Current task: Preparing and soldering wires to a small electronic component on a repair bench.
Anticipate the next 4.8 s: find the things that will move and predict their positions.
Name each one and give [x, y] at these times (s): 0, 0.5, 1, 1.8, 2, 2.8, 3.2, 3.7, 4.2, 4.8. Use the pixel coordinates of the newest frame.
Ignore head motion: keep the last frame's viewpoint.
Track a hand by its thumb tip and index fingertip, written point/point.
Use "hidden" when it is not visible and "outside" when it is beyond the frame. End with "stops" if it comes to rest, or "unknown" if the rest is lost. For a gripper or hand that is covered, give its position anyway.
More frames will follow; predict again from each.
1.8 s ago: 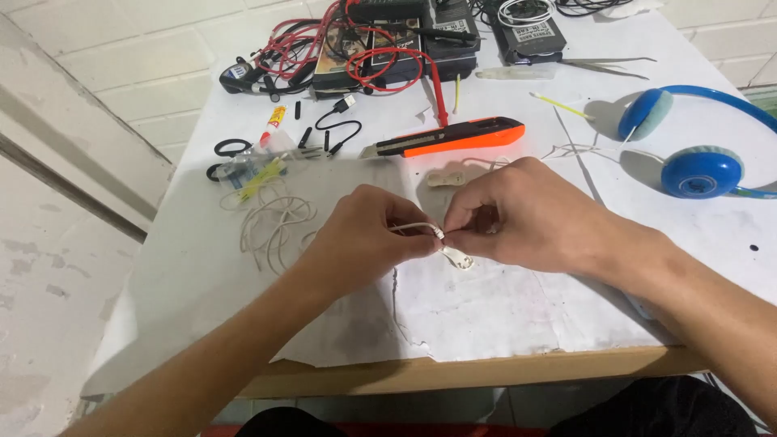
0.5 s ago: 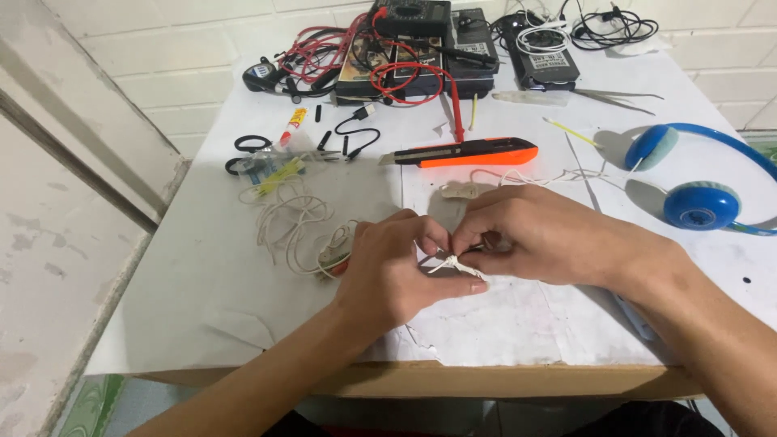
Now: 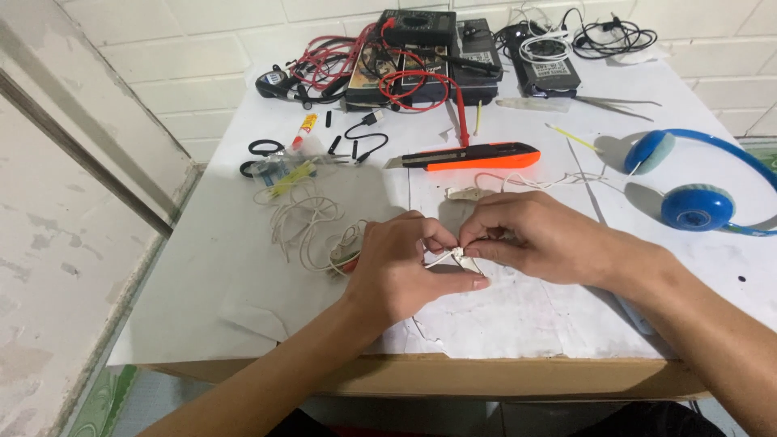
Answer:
white headphone cable with opened inline volume control: [467, 261] [464, 260] [463, 260] [460, 259] [457, 257] [452, 255] [449, 260] [448, 261] [460, 261] [459, 257]
left hand: [480, 287]/[453, 247] [478, 286]/[449, 246] [474, 284]/[448, 246] [472, 286]/[444, 180] [470, 289]/[452, 189] [474, 286]/[448, 191] stops
right hand: [465, 251]/[471, 252] [462, 250]/[467, 248] [461, 250]/[466, 248] [463, 254]/[463, 248] [464, 253]/[464, 248] [463, 254]/[466, 246] [463, 256]/[463, 251] [459, 261]/[472, 259] [457, 253]/[455, 251] [451, 250]/[459, 253]

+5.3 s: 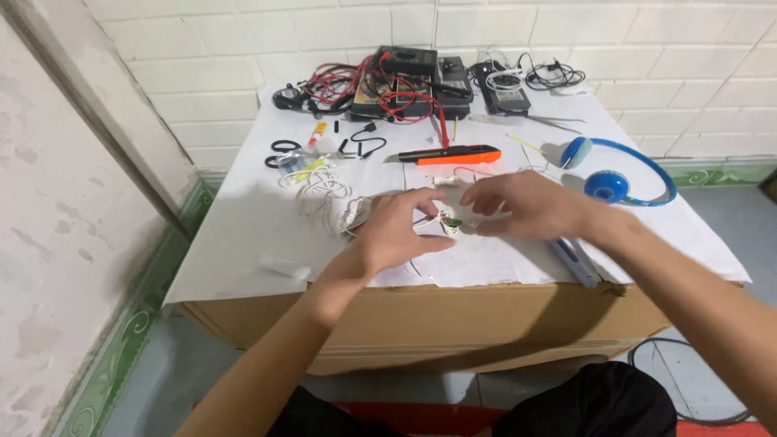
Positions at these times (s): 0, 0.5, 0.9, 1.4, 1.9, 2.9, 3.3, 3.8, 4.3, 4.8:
white headphone cable with opened inline volume control: [450, 223] [456, 224] [450, 228] [450, 231] [448, 236] stops
left hand: [450, 245]/[445, 197] [445, 231]/[441, 222] [454, 240]/[447, 226] [452, 240]/[448, 230] [446, 243]/[446, 239] [435, 252]/[432, 238] [426, 241]/[426, 244] [431, 245]/[441, 211] [432, 241]/[440, 209] [436, 242]/[442, 236]
right hand: [478, 230]/[463, 207] [478, 233]/[472, 218] [472, 233]/[464, 220] [474, 224]/[470, 224] [468, 238]/[461, 225] [448, 242]/[445, 239] [449, 242]/[446, 237] [449, 241]/[448, 240] [450, 229]/[450, 240] [449, 230]/[459, 240]

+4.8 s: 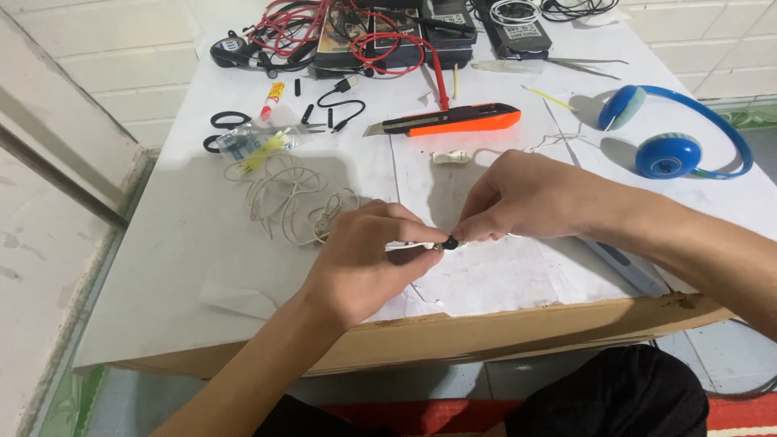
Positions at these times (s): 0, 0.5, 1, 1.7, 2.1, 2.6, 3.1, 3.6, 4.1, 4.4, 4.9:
white headphone cable with opened inline volume control: [448, 244] [450, 239] [450, 232] [445, 234] [443, 237] [445, 237] [441, 238] [450, 238] [452, 230] stops
left hand: [439, 251]/[447, 241] [434, 249]/[444, 244] [411, 229]/[423, 248] [433, 249]/[442, 221] [437, 248]/[441, 237] [442, 250]/[439, 237] [441, 250]/[435, 238] [441, 252]/[436, 237] [446, 255]/[442, 227] [445, 250]/[448, 233] [442, 244]/[444, 240]
right hand: [457, 237]/[472, 248] [456, 230]/[462, 217] [474, 225]/[462, 220] [461, 238]/[443, 224] [457, 239]/[444, 232] [462, 244]/[445, 231] [471, 282]/[456, 235] [497, 283]/[457, 227] [496, 238]/[482, 224] [481, 240]/[473, 224] [477, 235]/[464, 225]

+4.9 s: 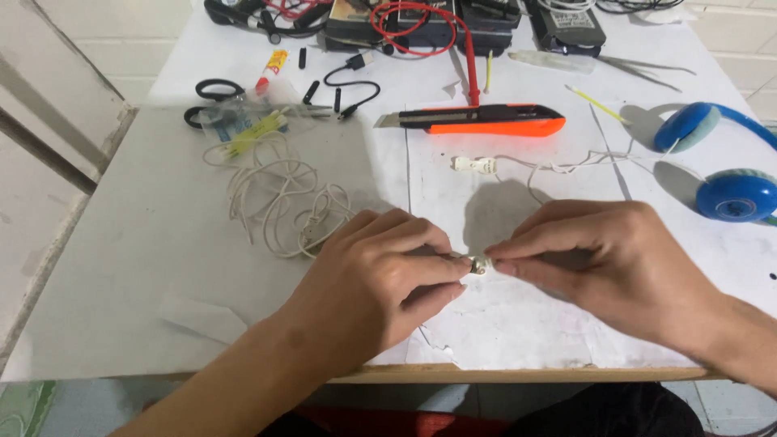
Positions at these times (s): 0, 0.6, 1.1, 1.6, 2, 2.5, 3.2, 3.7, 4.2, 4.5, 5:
white headphone cable with opened inline volume control: [475, 265] [477, 266] [477, 265] [471, 265] [459, 273] [455, 275] [445, 265] [445, 269] [443, 269] [444, 273] [471, 281]
left hand: [458, 282]/[461, 279] [457, 276]/[463, 278] [458, 278]/[465, 275] [460, 293]/[464, 275] [433, 294]/[453, 236] [417, 242]/[437, 265] [426, 263]/[427, 264] [437, 265]/[426, 265] [438, 271]/[418, 250] [394, 238]/[431, 263] [403, 315]/[436, 268]
right hand: [502, 275]/[487, 259] [501, 276]/[490, 262] [496, 271]/[485, 264] [502, 313]/[481, 261] [482, 292]/[498, 275] [470, 290]/[458, 268] [470, 329]/[462, 266] [471, 376]/[465, 260] [471, 378]/[459, 262] [478, 374]/[462, 268] [534, 321]/[507, 270]

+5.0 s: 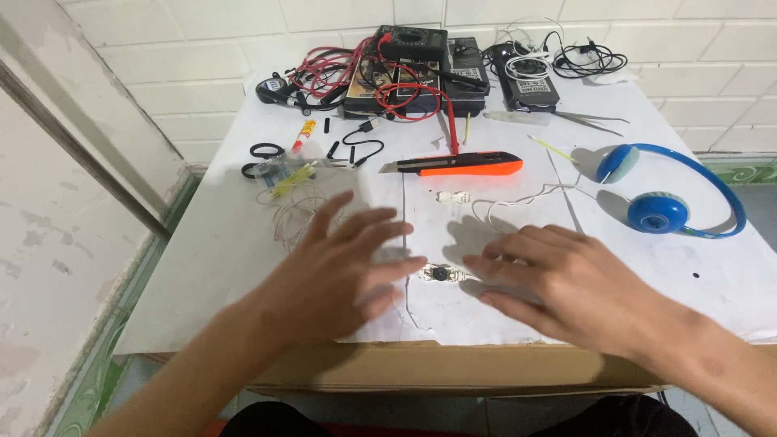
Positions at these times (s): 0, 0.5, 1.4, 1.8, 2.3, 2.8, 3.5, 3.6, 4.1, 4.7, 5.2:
white headphone cable with opened inline volume control: [442, 273] [441, 275] [443, 275] [443, 275] [443, 275] [443, 275] [440, 269] [442, 270] [449, 265] [458, 241] [452, 246]
light blue handled tool with black tip: [517, 238] [517, 238] [517, 238] [585, 276] [599, 234] [513, 255] [484, 296] [495, 289] [519, 303] [497, 287] [471, 275]
left hand: [396, 298]/[418, 265] [416, 337]/[434, 265] [435, 294]/[432, 263] [425, 274]/[416, 220] [385, 245]/[382, 207] [430, 275]/[425, 254] [430, 283]/[427, 269] [432, 284]/[422, 275] [441, 277]/[422, 269] [454, 256]/[435, 247] [452, 258]/[435, 248]
right hand: [485, 299]/[467, 265] [478, 323]/[465, 274] [667, 340]/[657, 295] [604, 287]/[604, 273] [595, 243]/[580, 207] [521, 276]/[511, 233] [492, 298]/[481, 282] [502, 285]/[494, 268] [523, 298]/[513, 272] [496, 309]/[489, 262] [486, 307]/[474, 261]

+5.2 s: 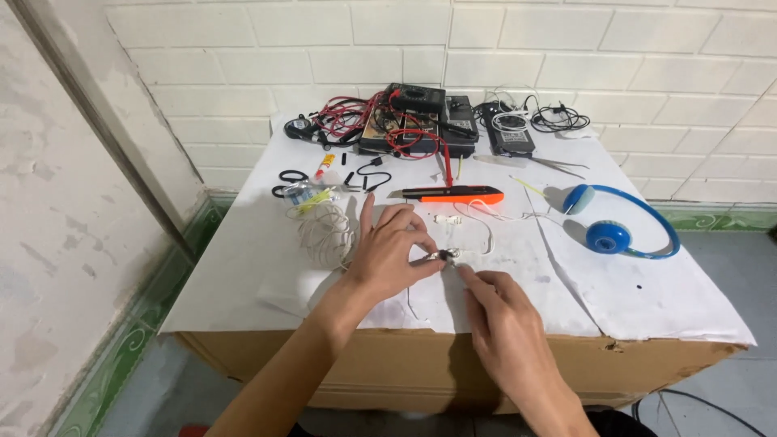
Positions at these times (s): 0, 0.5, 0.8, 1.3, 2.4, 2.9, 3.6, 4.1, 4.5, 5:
left hand: [445, 264]/[432, 257] [445, 265]/[431, 257] [430, 265]/[429, 258] [426, 268]/[430, 263] [426, 274]/[431, 263] [423, 276]/[431, 263] [423, 276]/[432, 260] [435, 265]/[436, 247] stops
right hand: [471, 301]/[462, 264] [474, 299]/[468, 264] [483, 293]/[475, 266] [477, 302]/[463, 274] [473, 307]/[463, 272] [481, 299]/[472, 266] [465, 297]/[455, 271] [485, 292]/[472, 261] [469, 302]/[460, 274] [472, 296]/[459, 268]

